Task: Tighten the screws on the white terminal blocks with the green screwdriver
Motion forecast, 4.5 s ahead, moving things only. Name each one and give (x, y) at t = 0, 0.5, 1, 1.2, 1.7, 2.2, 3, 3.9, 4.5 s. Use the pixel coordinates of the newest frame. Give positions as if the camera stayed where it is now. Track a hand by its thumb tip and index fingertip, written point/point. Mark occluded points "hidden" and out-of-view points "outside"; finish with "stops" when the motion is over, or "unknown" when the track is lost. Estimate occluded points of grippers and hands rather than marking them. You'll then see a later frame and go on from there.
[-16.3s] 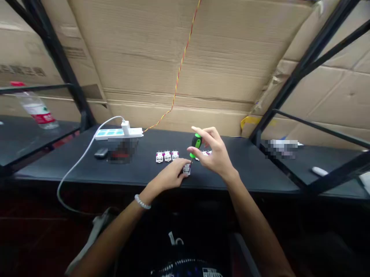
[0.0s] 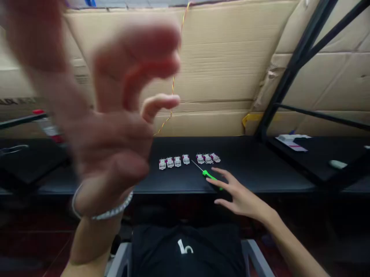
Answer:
green and black screwdriver: (210, 177) (244, 188) (289, 145) (277, 149) (277, 146) (286, 149) (207, 163) (202, 174) (208, 173)
white and purple terminal block: (200, 158) (201, 159) (194, 171) stops
left hand: (165, 130)/(171, 79) (199, 161)/(203, 161) (197, 171)/(198, 172) (202, 165)/(202, 167) (203, 165)/(204, 168) (203, 165)/(205, 169) (199, 160)/(201, 164) (186, 166)/(189, 169) (192, 168)/(192, 170)
right hand: (217, 197)/(207, 179) (246, 194)/(248, 188) (318, 141)/(311, 133) (303, 142)/(294, 140) (299, 137)/(293, 133) (312, 140)/(305, 134) (203, 162)/(199, 160) (192, 172)/(191, 175) (195, 171)/(194, 175)

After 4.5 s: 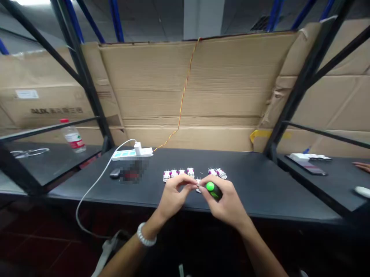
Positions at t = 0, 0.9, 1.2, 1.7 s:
green and black screwdriver: (213, 190) (232, 188) (247, 180) (249, 182)
right hand: (200, 188)/(199, 191) (222, 175)/(214, 169) (243, 172)/(233, 162) (246, 174)/(236, 163)

